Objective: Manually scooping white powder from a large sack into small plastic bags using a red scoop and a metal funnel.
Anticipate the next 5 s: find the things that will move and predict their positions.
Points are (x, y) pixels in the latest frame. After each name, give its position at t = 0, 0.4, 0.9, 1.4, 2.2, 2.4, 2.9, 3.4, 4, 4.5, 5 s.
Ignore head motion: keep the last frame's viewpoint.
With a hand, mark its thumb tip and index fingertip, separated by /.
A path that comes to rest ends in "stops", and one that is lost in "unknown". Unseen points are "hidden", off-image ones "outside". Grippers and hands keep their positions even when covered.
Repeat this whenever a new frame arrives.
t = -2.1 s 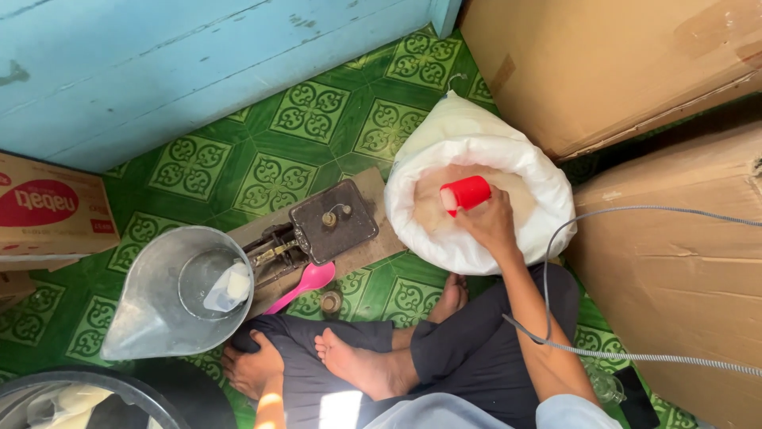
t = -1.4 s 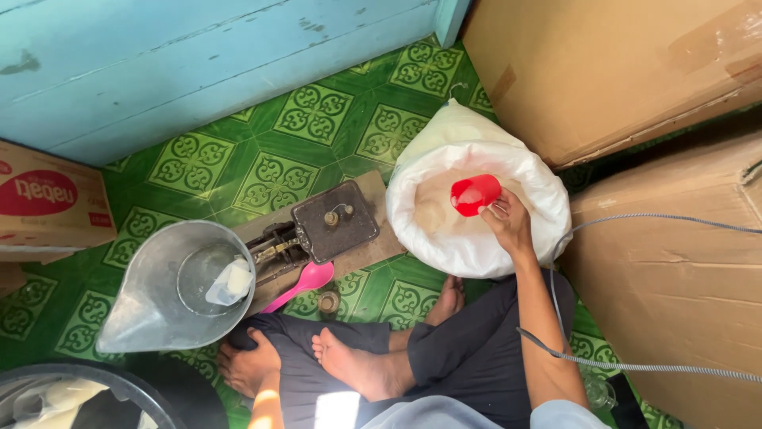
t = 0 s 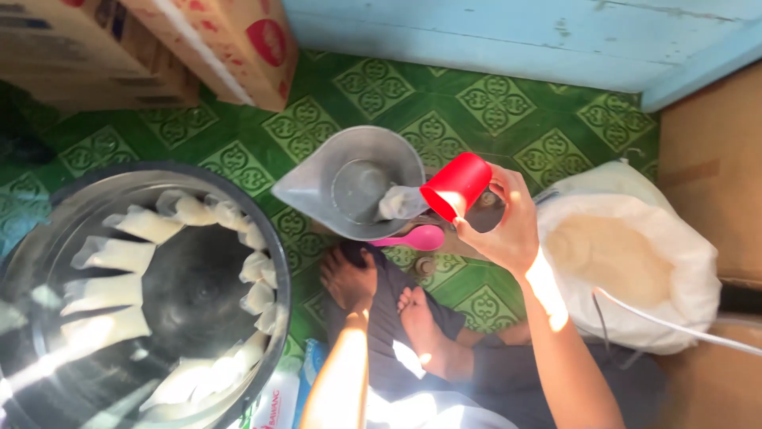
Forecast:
red plastic scoop cup: (456, 187) (423, 182) (425, 177) (427, 176) (428, 177) (428, 176) (428, 175) (432, 175) (509, 193) (638, 265) (602, 250)
right hand: (450, 223)/(483, 168) (419, 218)/(443, 160) (418, 212)/(448, 156) (419, 213)/(450, 154) (421, 213)/(450, 154) (422, 212)/(451, 154) (424, 211)/(451, 153) (426, 211)/(455, 154) (508, 216)/(536, 187) (610, 270)/(653, 263) (581, 262)/(626, 250)

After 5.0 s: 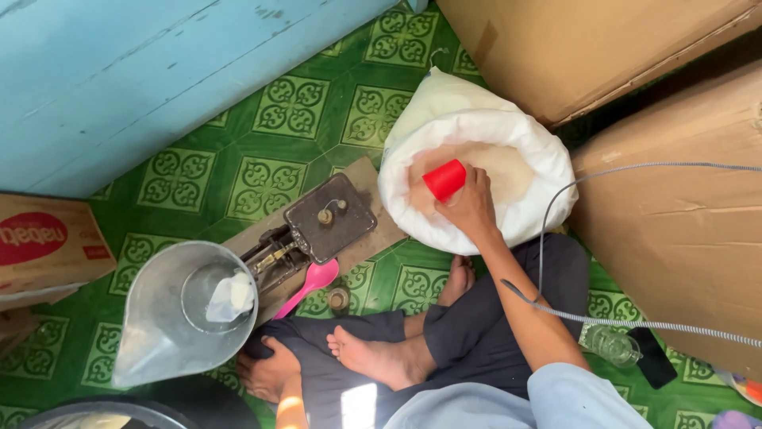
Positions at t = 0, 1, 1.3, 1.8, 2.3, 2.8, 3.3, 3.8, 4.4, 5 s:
red plastic scoop cup: (444, 180) (466, 177) (421, 187) (253, 265) (179, 320) (172, 323) (193, 303) (320, 232) (457, 186) (458, 185)
left hand: (265, 338)/(240, 355) (262, 344)/(239, 358) (263, 347)/(239, 363) (256, 352)/(236, 364) (258, 350)/(241, 361) (260, 348)/(238, 359) (259, 349)/(237, 360) (259, 352)/(238, 363) (259, 343)/(235, 358) (260, 341)/(234, 357)
right hand: (437, 203)/(461, 166) (470, 199)/(486, 173) (428, 211)/(443, 179) (264, 304)/(269, 235) (197, 360)/(184, 287) (204, 352)/(167, 298) (215, 342)/(202, 273) (323, 263)/(340, 212) (454, 213)/(477, 172) (450, 208)/(475, 174)

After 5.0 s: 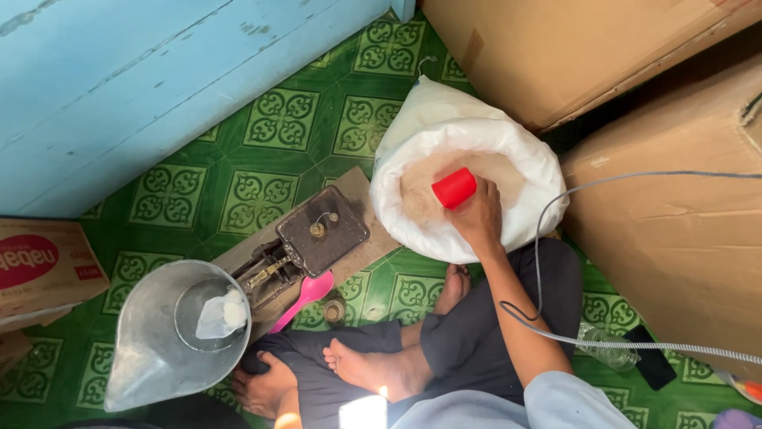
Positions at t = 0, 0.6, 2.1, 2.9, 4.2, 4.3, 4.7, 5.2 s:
red plastic scoop cup: (454, 188) (455, 190) (165, 339) (301, 248) (427, 202) (426, 204) (443, 193) (449, 191)
right hand: (447, 212)/(471, 177) (460, 212)/(475, 185) (195, 368)/(162, 313) (307, 278)/(323, 225) (419, 227)/(442, 194) (418, 229)/(441, 196) (443, 216)/(468, 188) (451, 214)/(466, 187)

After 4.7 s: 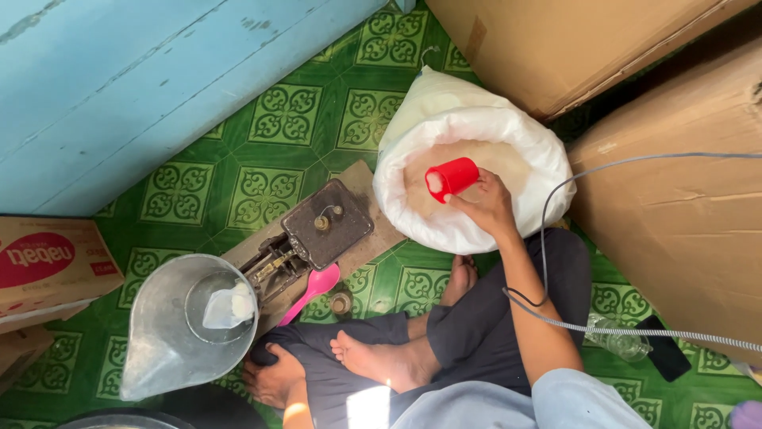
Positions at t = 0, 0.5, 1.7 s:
red plastic scoop cup: (451, 179) (457, 176) (176, 332)
right hand: (451, 201)/(477, 173) (459, 198)/(474, 171) (212, 356)/(169, 312)

